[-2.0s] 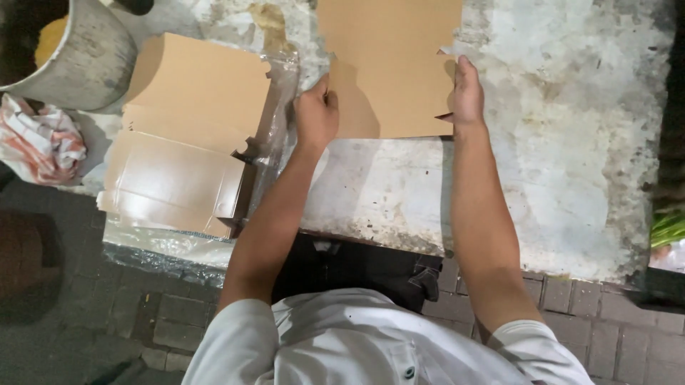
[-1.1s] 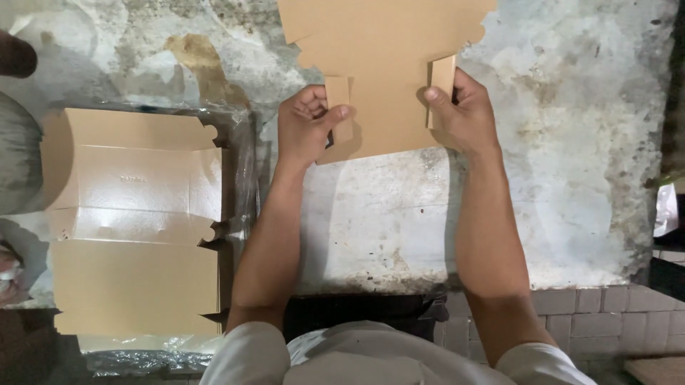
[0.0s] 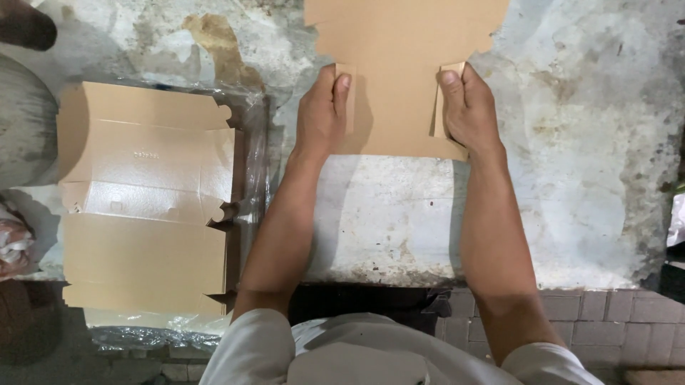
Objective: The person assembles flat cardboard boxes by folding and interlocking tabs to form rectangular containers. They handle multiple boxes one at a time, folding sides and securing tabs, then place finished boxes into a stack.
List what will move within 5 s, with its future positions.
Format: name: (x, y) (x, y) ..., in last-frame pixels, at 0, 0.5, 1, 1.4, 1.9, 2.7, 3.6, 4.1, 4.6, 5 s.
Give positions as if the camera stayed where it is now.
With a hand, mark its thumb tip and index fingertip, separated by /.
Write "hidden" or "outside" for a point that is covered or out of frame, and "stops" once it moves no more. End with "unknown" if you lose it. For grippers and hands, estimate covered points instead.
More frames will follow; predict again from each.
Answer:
flat brown cardboard box blank: (401, 60) (385, 63) (423, 44) (415, 37) (403, 41) (398, 37) (356, 47) (346, 51) (349, 53) (343, 54)
left hand: (343, 78)/(342, 88) (326, 73)/(321, 82) (424, 160)/(420, 142) (398, 120)/(397, 118) (388, 119)/(382, 132) (408, 129)/(406, 136) (388, 108)/(383, 99) (388, 103)/(389, 97) (383, 102)/(384, 97) (384, 105)/(388, 101)
right hand: (448, 71)/(445, 89) (425, 77)/(440, 98) (466, 58)/(448, 72) (442, 65)/(463, 69) (423, 105)/(431, 105) (437, 105)/(449, 107) (409, 102)/(424, 104) (405, 101)/(419, 86) (397, 105)/(403, 102) (395, 104)/(402, 103)

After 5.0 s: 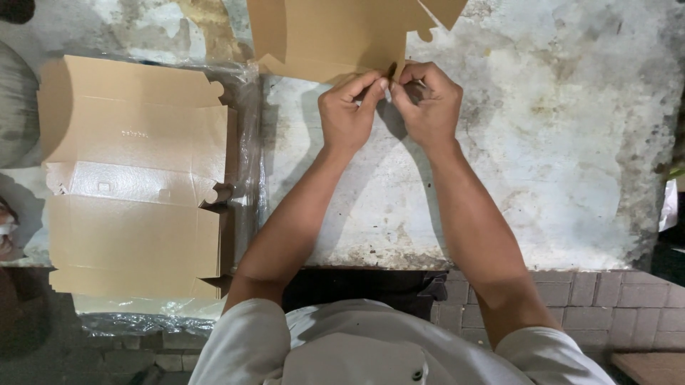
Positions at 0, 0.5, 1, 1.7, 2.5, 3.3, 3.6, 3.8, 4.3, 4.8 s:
flat brown cardboard box blank: (340, 28) (339, 28) (329, 32) (334, 33) (314, 54) (295, 58) (299, 58) (294, 62) stops
right hand: (393, 82)/(400, 81) (388, 87)/(398, 89) (381, 91)/(395, 88) (381, 92)/(403, 76) (386, 96)/(377, 74) (396, 82)/(394, 73) (397, 80)/(396, 70) (398, 77)/(402, 67) (396, 79)/(394, 73) (394, 82)/(388, 66)

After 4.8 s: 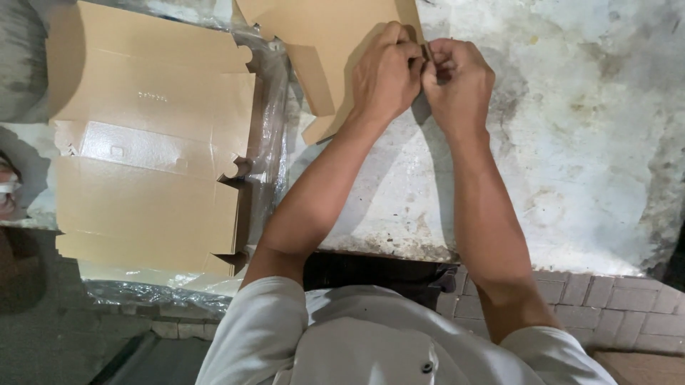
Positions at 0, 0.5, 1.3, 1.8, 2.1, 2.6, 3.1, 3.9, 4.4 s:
flat brown cardboard box blank: (326, 30) (408, 26) (448, 7) outside outside outside (408, 11) (383, 0) (394, 3)
left hand: (421, 56)/(418, 64) (352, 37)/(300, 6) (411, 83)/(396, 22) (379, 36)/(386, 16) (378, 39)/(387, 28) (396, 58)/(405, 45) (386, 52)/(402, 40) (434, 64)/(440, 63) (459, 69)/(462, 39)
right hand: (433, 65)/(431, 47) (485, 48)/(497, 45) (511, 20)/(512, 37) (382, 91)/(396, 67) (407, 74)/(409, 77) (427, 58)/(438, 69) (437, 54)/(453, 49) (488, 42)/(502, 33) (490, 45)/outside

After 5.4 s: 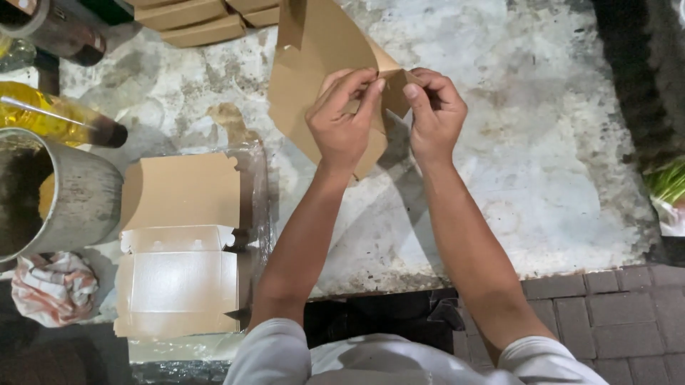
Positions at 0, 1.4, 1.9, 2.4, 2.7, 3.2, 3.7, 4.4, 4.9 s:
flat brown cardboard box blank: (326, 70) (232, 110) (291, 100) (295, 64) (338, 85) (347, 67) (322, 86) (338, 132) (308, 103)
left hand: (380, 80)/(374, 74) (285, 137)/(283, 125) (217, 114)/(190, 102) (268, 113)/(208, 98) (312, 127)/(298, 117) (280, 125)/(290, 110) (297, 125)/(297, 113) (310, 126)/(330, 114) (201, 133)/(198, 112)
right hand: (412, 84)/(413, 86) (335, 105)/(351, 100) (377, 75)/(395, 71) (393, 78)/(414, 83) (337, 124)/(340, 103) (343, 107)/(361, 106) (329, 130)/(354, 73) (375, 87)/(373, 78) (421, 60)/(440, 8)

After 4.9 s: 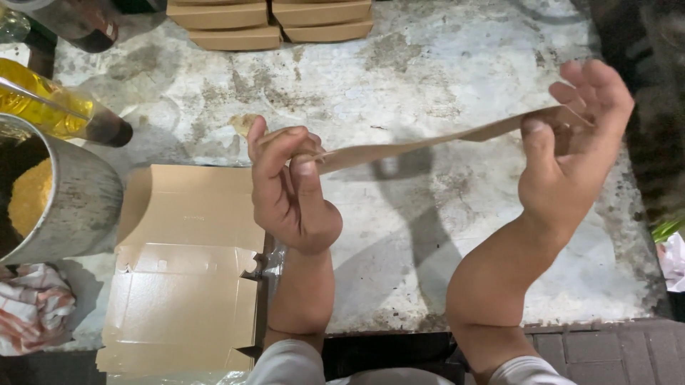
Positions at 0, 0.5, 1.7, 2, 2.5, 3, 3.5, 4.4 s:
flat brown cardboard box blank: (428, 143) (405, 174) (374, 193) (372, 193) (363, 201) (374, 202) (377, 205) (377, 213)
left hand: (304, 162)/(304, 139) (333, 162)/(300, 101) (347, 269)/(318, 256) (345, 270)/(326, 263) (325, 271)/(320, 261) (331, 265)/(331, 256) (337, 256)/(336, 249) (337, 282)/(333, 272)
right hand: (544, 114)/(588, 70) (560, 127)/(530, 142) (443, 253)/(463, 241) (436, 254)/(448, 246) (435, 261)/(450, 246) (425, 264)/(434, 252) (434, 251)/(434, 249) (425, 276)/(424, 259)

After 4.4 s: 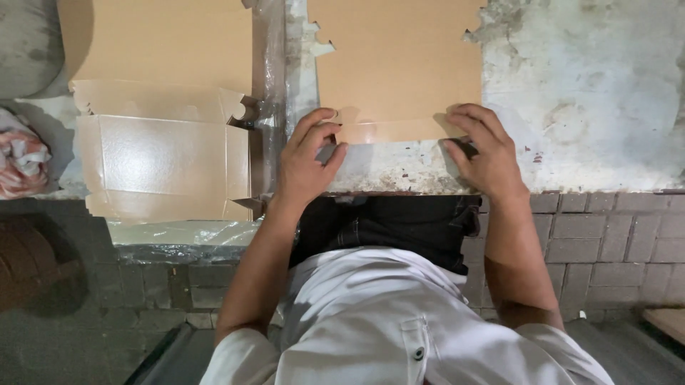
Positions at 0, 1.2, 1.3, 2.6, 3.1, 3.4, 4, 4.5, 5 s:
flat brown cardboard box blank: (398, 51) (406, 55) (406, 54) (403, 49) (405, 50) (404, 54) (404, 48) (405, 67) (405, 40)
left hand: (343, 140)/(338, 127) (375, 111)/(361, 117) (375, 109)/(359, 115) (338, 116)/(365, 121) (400, 147)/(404, 114) (361, 150)/(366, 118) (357, 128)/(335, 107) (357, 150)/(332, 122) (348, 136)/(308, 110)
right hand: (445, 138)/(449, 116) (448, 120)/(464, 122) (447, 118)/(466, 120) (463, 117)/(503, 72) (392, 159)/(407, 111) (436, 151)/(445, 109) (478, 121)/(498, 98) (459, 151)/(494, 117) (449, 142)/(486, 106)

